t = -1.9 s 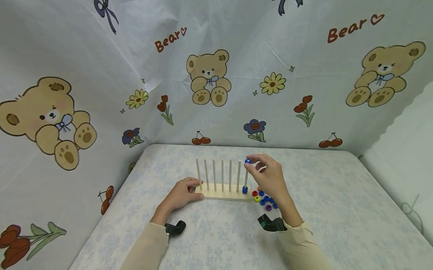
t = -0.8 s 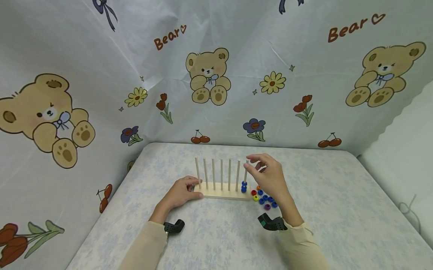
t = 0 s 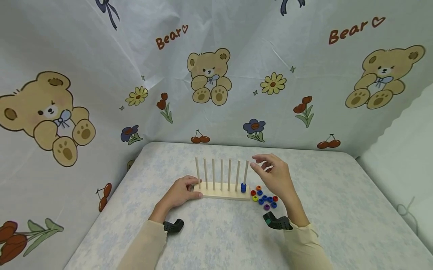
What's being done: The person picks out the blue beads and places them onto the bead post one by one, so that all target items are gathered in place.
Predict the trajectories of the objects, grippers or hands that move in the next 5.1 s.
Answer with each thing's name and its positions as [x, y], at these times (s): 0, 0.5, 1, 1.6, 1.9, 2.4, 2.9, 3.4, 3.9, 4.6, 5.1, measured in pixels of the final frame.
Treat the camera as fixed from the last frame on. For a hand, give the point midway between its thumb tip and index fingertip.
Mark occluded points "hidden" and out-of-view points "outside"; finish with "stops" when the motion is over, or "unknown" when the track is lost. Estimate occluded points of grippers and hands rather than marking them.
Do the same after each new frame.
blue bead: [260, 193] [260, 193] [260, 193] [260, 193] [260, 193] [260, 193] [260, 193] [260, 193] [260, 192] [264, 186] [265, 176]
right hand: [256, 162] [261, 164] [269, 170] [270, 180] [267, 186] [262, 192] [262, 194] [262, 194] [261, 193] [265, 188] [267, 178]

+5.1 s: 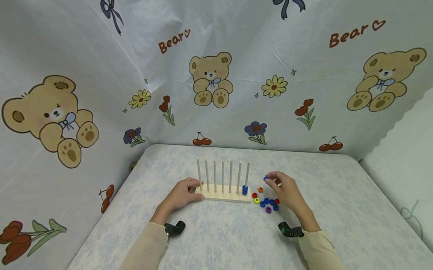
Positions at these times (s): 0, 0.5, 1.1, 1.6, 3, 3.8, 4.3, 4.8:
blue bead: [266, 178] [267, 171] [261, 165] [256, 159] [248, 162] [248, 163] [245, 185] [245, 185]
right hand: [269, 180] [270, 173] [264, 166] [258, 160] [251, 163] [251, 164] [252, 163] [254, 163]

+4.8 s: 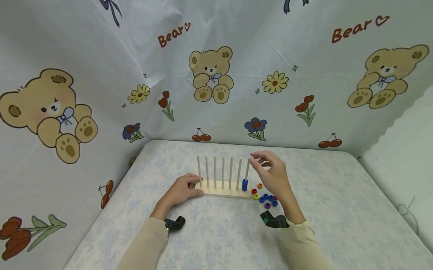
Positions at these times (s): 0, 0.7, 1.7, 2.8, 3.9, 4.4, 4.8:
right hand: [255, 159] [276, 168] [281, 199] [280, 205] [279, 205] [279, 204] [279, 201]

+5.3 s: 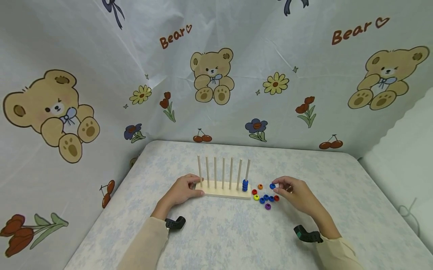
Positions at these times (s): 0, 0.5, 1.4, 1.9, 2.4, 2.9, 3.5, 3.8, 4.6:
blue bead: [273, 186] [267, 172] [259, 159] [252, 157] [250, 158] [249, 159] [249, 160] [249, 161] [246, 178]
right hand: [277, 189] [272, 175] [263, 161] [257, 158] [254, 159] [253, 161] [253, 162] [253, 161] [259, 159]

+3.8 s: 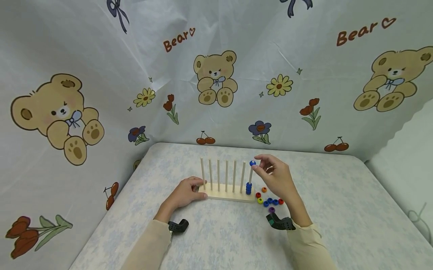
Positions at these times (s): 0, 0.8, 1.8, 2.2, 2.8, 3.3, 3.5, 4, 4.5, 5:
blue bead: [252, 164] [250, 181] stops
right hand: [257, 164] [262, 162] [276, 166] [278, 173] [278, 188] [278, 197] [278, 199] [277, 203] stops

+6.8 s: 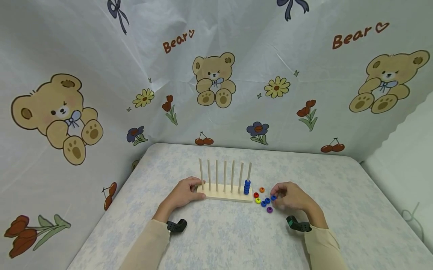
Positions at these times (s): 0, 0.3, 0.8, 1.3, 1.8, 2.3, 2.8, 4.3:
blue bead: [273, 198] [275, 192] [278, 174] [278, 168] [272, 167] [267, 161] [260, 159] [251, 163]
right hand: [276, 201] [276, 195] [279, 176] [279, 170] [273, 168] [269, 162] [261, 160] [251, 164]

